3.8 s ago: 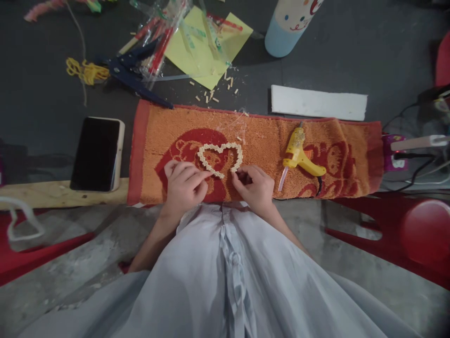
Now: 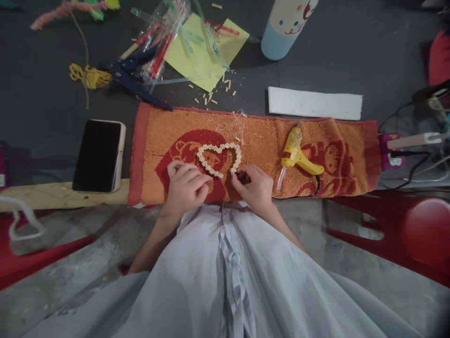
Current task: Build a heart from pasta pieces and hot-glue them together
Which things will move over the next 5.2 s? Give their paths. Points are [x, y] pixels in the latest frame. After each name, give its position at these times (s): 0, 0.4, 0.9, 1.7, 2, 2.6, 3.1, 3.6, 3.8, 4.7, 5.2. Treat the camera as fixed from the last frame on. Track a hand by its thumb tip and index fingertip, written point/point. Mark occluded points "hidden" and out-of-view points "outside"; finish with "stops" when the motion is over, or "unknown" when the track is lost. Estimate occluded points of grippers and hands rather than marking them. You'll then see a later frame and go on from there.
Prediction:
yellow hot glue gun: [295, 152] [295, 152] [295, 152] [295, 152] [295, 152] [295, 152] [293, 149] [332, 139] [374, 134] [282, 173] [283, 174]
small pasta piece: [232, 171] [232, 171] [233, 171] [233, 170] [237, 174] [241, 173] [239, 161] [237, 159] [236, 157] [231, 159] [230, 161]
left hand: [203, 179]/[211, 181] [203, 179]/[211, 182] [203, 180]/[211, 181] [206, 179]/[215, 176] [223, 179]/[230, 173] [244, 178]/[245, 169] [235, 164]/[241, 158] [231, 161]/[239, 154] [230, 159]/[237, 152] [228, 163]/[236, 154] [226, 165]/[231, 157]
right hand: [234, 173]/[236, 176] [234, 173]/[235, 176] [234, 173]/[235, 176] [234, 174]/[235, 176] [238, 176]/[239, 178] [248, 181]/[239, 179] [295, 163]/[301, 150] [334, 151]/[326, 148] [368, 148]/[343, 149] [280, 187]/[267, 196] [281, 188]/[269, 197]

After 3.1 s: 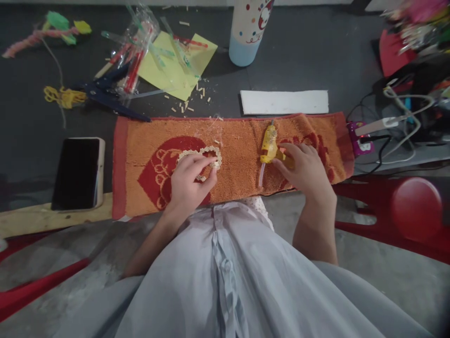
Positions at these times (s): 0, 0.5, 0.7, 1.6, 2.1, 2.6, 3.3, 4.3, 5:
yellow hot glue gun: [270, 146] [303, 133] [335, 125] [256, 170] [256, 171] [257, 171] [258, 172] [261, 174] [246, 196]
small pasta piece: [215, 163] [214, 161] [213, 160] [206, 163] [206, 165] [207, 165] [207, 165] [205, 163] [207, 174]
left hand: [212, 166]/[217, 160] [209, 164]/[215, 157] [207, 162]/[214, 155] [205, 167]/[211, 157] [203, 169]/[206, 160] [204, 169]/[207, 160] [204, 170]/[206, 161] [201, 167]/[201, 161] [204, 177]/[206, 172]
right hand: [274, 159]/[278, 147] [305, 145]/[300, 142] [331, 139]/[313, 142] [254, 183]/[247, 194] [254, 184]/[248, 195] [255, 184]/[248, 194] [256, 185]/[251, 196] [259, 188]/[252, 194] [240, 206]/[241, 202]

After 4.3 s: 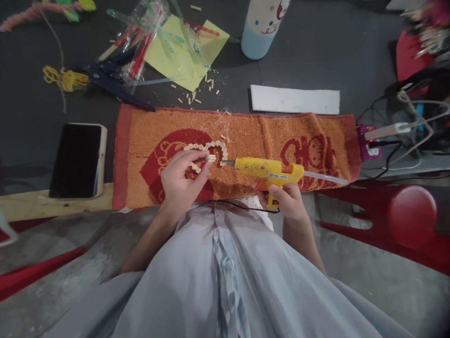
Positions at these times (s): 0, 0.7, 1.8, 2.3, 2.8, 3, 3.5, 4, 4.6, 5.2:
yellow hot glue gun: [270, 172] [250, 194] [241, 194] [242, 195] [240, 195] [239, 193] [241, 196] [240, 195] [240, 195] [249, 203]
small pasta piece: [212, 158] [212, 169] [211, 175] [211, 175] [212, 176] [212, 175] [212, 176] [211, 176] [211, 176] [214, 174]
left hand: [208, 161]/[208, 155] [209, 172]/[211, 167] [209, 178]/[211, 175] [209, 178]/[211, 175] [208, 179]/[212, 176] [209, 178]/[212, 175] [209, 179]/[212, 176] [208, 179]/[212, 176] [208, 179]/[212, 176] [211, 176]/[213, 173]
right hand: [267, 186]/[258, 193] [243, 203]/[244, 199] [239, 201]/[238, 199] [238, 202]/[239, 198] [236, 202]/[237, 196] [234, 204]/[238, 196] [234, 204]/[238, 197] [236, 203]/[239, 199] [236, 202]/[238, 199] [243, 208]/[247, 199]

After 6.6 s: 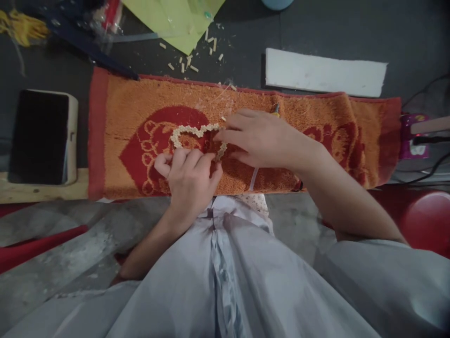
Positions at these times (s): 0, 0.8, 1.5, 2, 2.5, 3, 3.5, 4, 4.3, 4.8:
left hand: [216, 161]/[217, 160] [215, 160]/[215, 160] [215, 160]/[215, 161] [216, 164]/[213, 161] [216, 162]/[214, 164] [217, 161]/[213, 164] [217, 161]/[213, 164] [204, 168]/[203, 158] [182, 166]/[189, 158] [174, 155]/[186, 147]
right hand: [232, 147]/[221, 143] [220, 148]/[220, 150] [219, 148]/[223, 151] [218, 150]/[221, 152] [217, 150]/[222, 153] [218, 150]/[220, 153] [218, 150]/[220, 154] [245, 140]/[230, 134] [255, 151]/[243, 145] [231, 166]/[227, 162]

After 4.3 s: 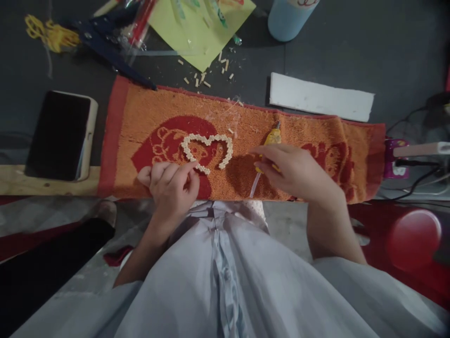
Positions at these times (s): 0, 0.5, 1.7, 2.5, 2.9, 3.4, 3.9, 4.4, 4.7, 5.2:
left hand: [191, 170]/[198, 163] [185, 160]/[196, 153] [217, 169]/[217, 164] [219, 167]/[217, 170] [219, 167]/[217, 169] [190, 167]/[192, 162] [182, 164]/[185, 163] stops
right hand: [259, 162]/[248, 156] [236, 173]/[231, 169] [239, 157]/[227, 157] [229, 156]/[229, 165] [229, 156]/[229, 166] [232, 163]/[225, 167] [230, 166]/[226, 172] [235, 167]/[235, 170] [253, 160]/[257, 167] [230, 167]/[225, 172]

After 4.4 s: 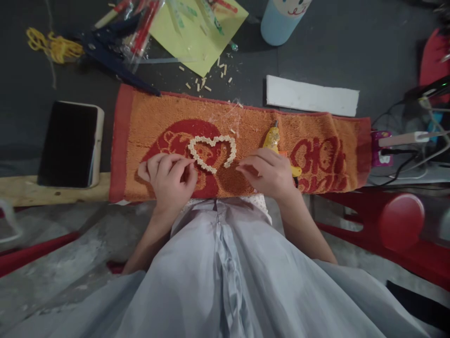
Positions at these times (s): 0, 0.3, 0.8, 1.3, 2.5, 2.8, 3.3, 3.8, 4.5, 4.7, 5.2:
left hand: [191, 165]/[193, 165] [191, 165]/[193, 165] [192, 166]/[195, 165] [192, 165]/[195, 165] [191, 166]/[195, 166] [186, 163]/[188, 162] [181, 158]/[184, 158] [179, 155]/[182, 155] [189, 172]/[198, 170] [193, 176]/[202, 174] [195, 177]/[207, 174]
right hand: [241, 165]/[241, 167] [257, 157]/[261, 163] [235, 165]/[231, 170] [230, 170]/[228, 174] [254, 157]/[250, 161] [264, 146]/[262, 148] [262, 127]/[257, 132] [252, 111]/[254, 119] [253, 119]/[260, 123] [251, 142]/[253, 145] [238, 181]/[226, 174]

